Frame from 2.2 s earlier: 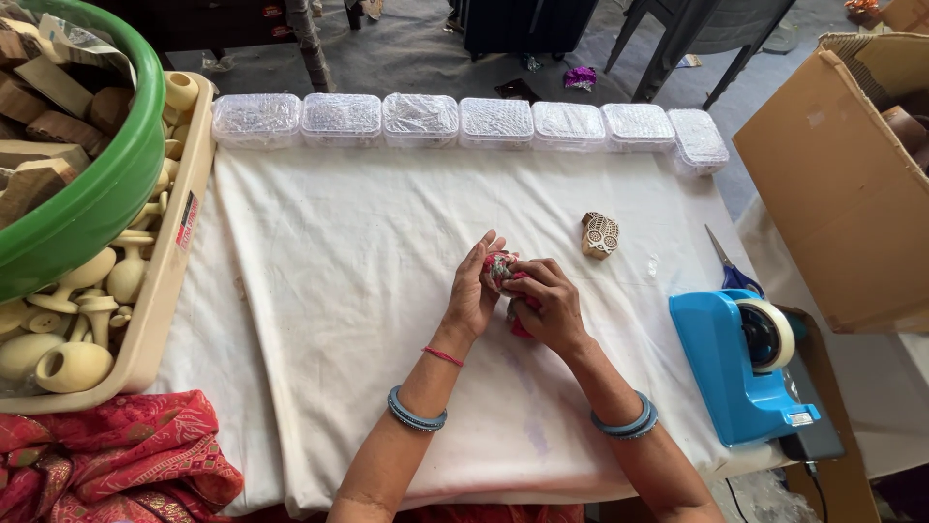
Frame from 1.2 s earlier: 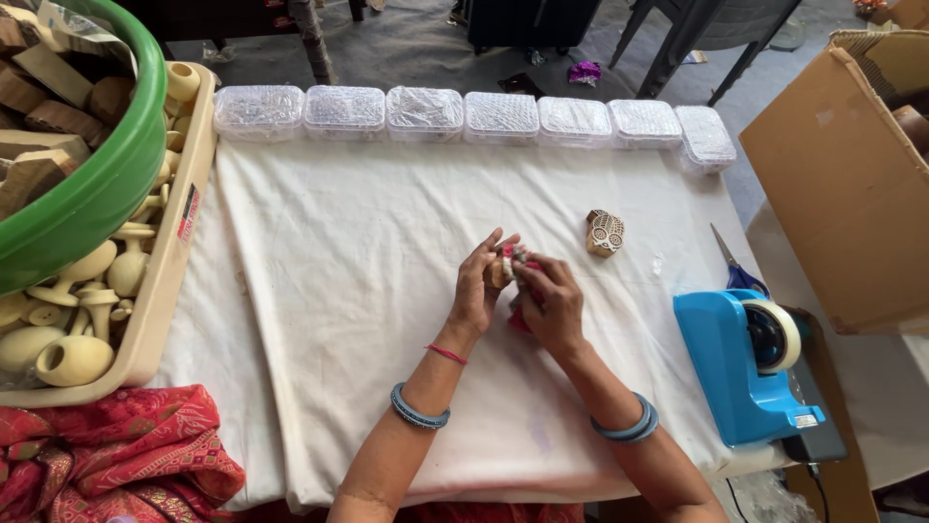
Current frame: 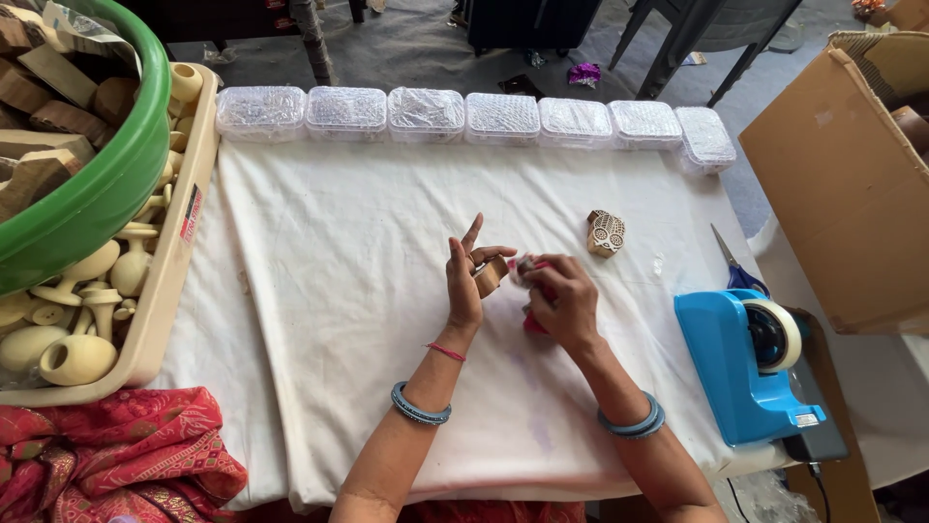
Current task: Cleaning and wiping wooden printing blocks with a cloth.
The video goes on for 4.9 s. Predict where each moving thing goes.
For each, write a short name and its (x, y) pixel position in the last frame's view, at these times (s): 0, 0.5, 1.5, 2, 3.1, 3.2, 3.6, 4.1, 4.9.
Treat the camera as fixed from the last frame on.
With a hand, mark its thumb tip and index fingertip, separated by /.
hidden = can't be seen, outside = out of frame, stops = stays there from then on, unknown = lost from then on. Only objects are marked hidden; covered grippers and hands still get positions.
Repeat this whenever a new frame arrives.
paisley-shaped wooden printing block: (489, 275) (493, 278) (524, 257) (523, 243) (520, 255) (529, 255) (524, 257) (512, 259) (527, 259)
red and green patterned wiping cloth: (533, 293) (521, 297) (544, 300) (540, 290) (540, 292) (547, 295) (557, 279) (532, 279) (559, 279)
left hand: (449, 238)/(481, 214) (471, 241)/(477, 215) (504, 248)/(516, 243) (514, 254)/(520, 248) (528, 266)/(522, 239) (538, 275)/(528, 234) (537, 277)/(523, 236) (529, 274)/(518, 236) (534, 280)/(522, 237)
right hand: (532, 291)/(525, 280) (516, 293)/(504, 273) (535, 267)/(536, 245) (534, 268)/(541, 234) (538, 261)/(544, 241) (543, 258)/(550, 242) (561, 250)/(566, 242) (529, 283)/(519, 265) (562, 258)/(558, 241)

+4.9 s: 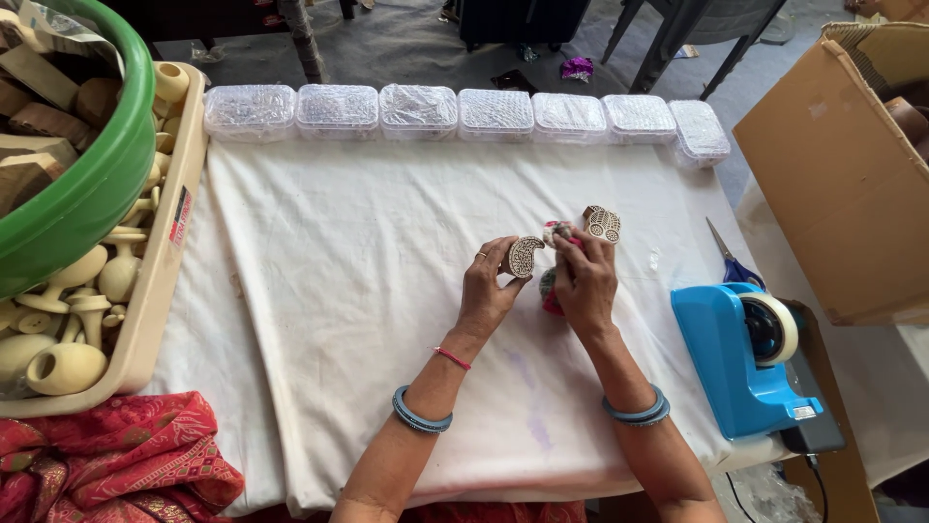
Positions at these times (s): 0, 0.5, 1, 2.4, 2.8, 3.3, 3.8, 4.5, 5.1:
red and green patterned wiping cloth: (555, 276) (540, 283) (528, 277) (546, 275) (551, 275) (524, 278) (523, 275) (530, 278) (539, 294)
right hand: (558, 254)/(553, 238) (541, 283)/(528, 266) (529, 287)/(508, 267) (555, 270)/(541, 248) (554, 278)/(538, 260) (527, 293)/(507, 275) (525, 292)/(507, 272) (540, 283)/(520, 255) (548, 274)/(536, 249)

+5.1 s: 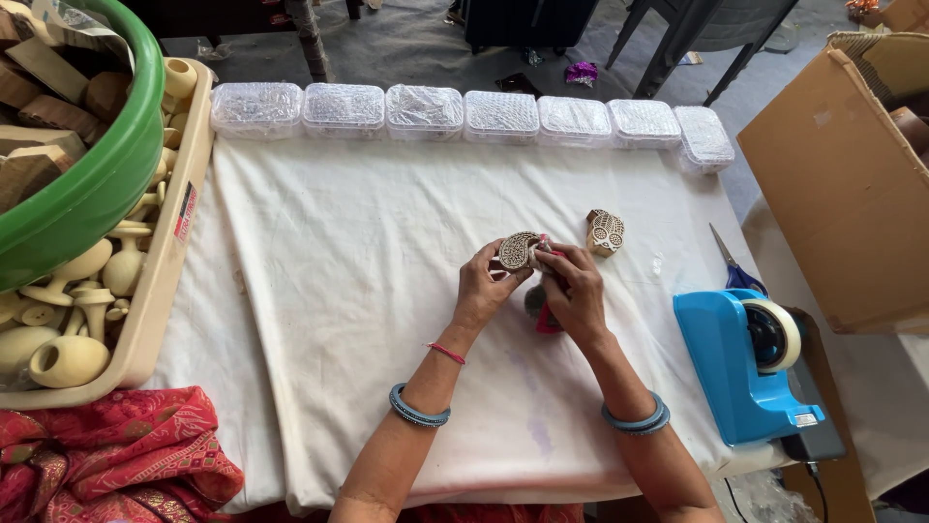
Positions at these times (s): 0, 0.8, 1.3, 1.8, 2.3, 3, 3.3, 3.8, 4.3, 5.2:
paisley-shaped wooden printing block: (515, 251) (512, 250) (513, 258) (515, 246) (533, 262) (501, 250) (507, 252) (506, 252) (508, 252) (519, 262)
red and green patterned wiping cloth: (541, 295) (536, 299) (534, 288) (550, 291) (548, 295) (551, 292) (523, 303) (526, 311) (537, 304) (541, 304)
left hand: (532, 269)/(514, 241) (522, 269)/(505, 232) (518, 276)/(511, 236) (507, 247)/(509, 236) (522, 257)/(535, 274) (484, 242)/(507, 252) (492, 244)/(516, 250) (501, 249)/(509, 239) (520, 261)/(502, 228) (524, 272)/(519, 229)
right hand: (551, 276)/(539, 251) (541, 277)/(535, 259) (530, 273)/(530, 256) (556, 254)/(556, 242) (550, 260)/(551, 247) (561, 255)/(560, 237) (514, 294)/(510, 277) (514, 301)/(507, 287) (539, 264)/(539, 245) (549, 266)/(539, 241)

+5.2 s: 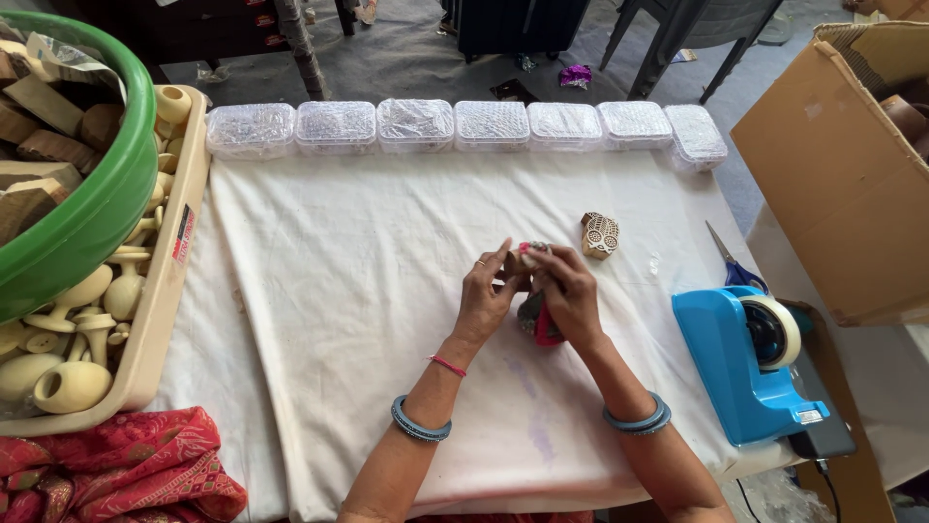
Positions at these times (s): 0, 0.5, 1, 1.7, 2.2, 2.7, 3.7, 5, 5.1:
paisley-shaped wooden printing block: (515, 267) (533, 271) (518, 266) (509, 271) (485, 260) (497, 268) (517, 260) (502, 270) (508, 271)
left hand: (521, 276)/(514, 234) (524, 289)/(532, 254) (508, 265)/(514, 246) (490, 253)/(514, 245) (465, 244)/(488, 235) (484, 246)/(505, 251) (518, 270)/(514, 252) (512, 277)/(503, 255) (513, 281)/(510, 255)
right hand: (544, 270)/(533, 246) (554, 267)/(545, 255) (540, 281)/(533, 264) (552, 276)/(541, 255) (526, 298)/(515, 286) (549, 268)/(547, 252) (547, 262)/(552, 255) (527, 291)/(518, 263) (530, 288)/(522, 260)

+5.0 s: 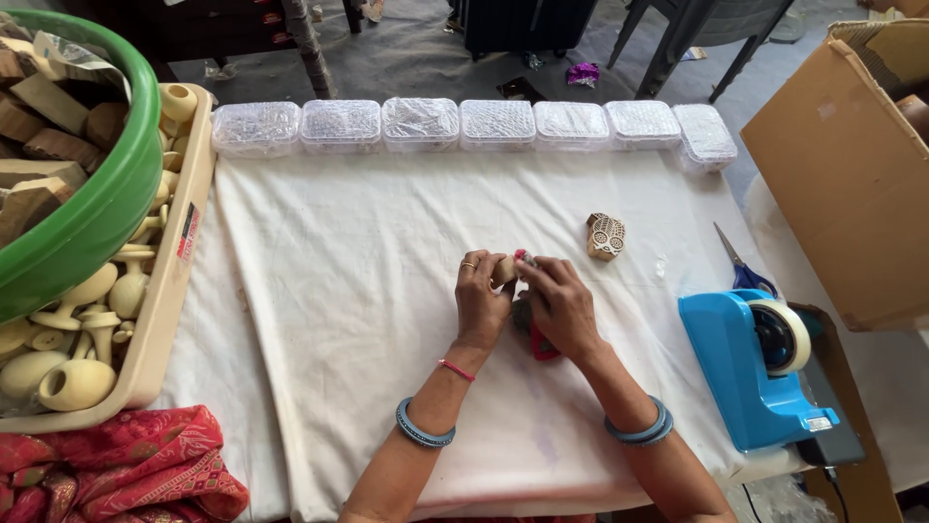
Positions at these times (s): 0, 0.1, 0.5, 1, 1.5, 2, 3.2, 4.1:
paisley-shaped wooden printing block: (504, 270) (510, 271) (499, 261) (519, 278) (510, 267) (503, 257) (518, 268) (574, 234)
red and green patterned wiping cloth: (531, 315) (533, 315) (539, 309) (542, 310) (531, 311) (525, 325) (595, 332) (595, 332)
left hand: (514, 276)/(505, 255) (514, 280)/(511, 255) (510, 263)/(497, 250) (516, 264)/(527, 260) (511, 269)/(510, 245) (504, 261)/(486, 256) (510, 260)/(499, 247) (522, 274)/(513, 256)
right hand: (528, 291)/(519, 263) (531, 288)/(524, 260) (545, 277)/(536, 257) (536, 275)/(542, 263) (515, 292)/(527, 254) (514, 292)/(517, 265) (736, 232)/(769, 220) (562, 245)/(582, 227)

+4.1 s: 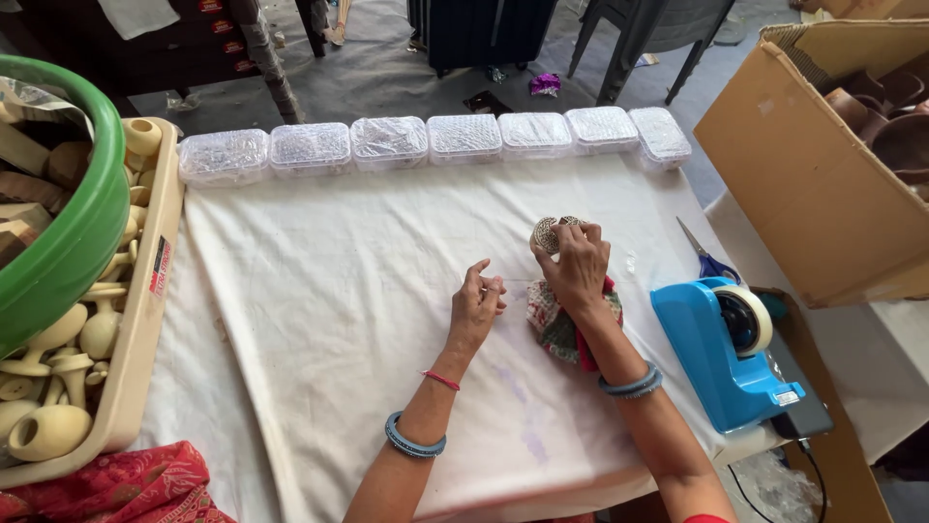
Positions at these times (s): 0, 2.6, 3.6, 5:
red and green patterned wiping cloth: (566, 323) (593, 321) (600, 323) (608, 308)
right hand: (535, 247)/(553, 228) (595, 283)/(584, 270) (616, 276)/(613, 281) (605, 300)/(606, 269)

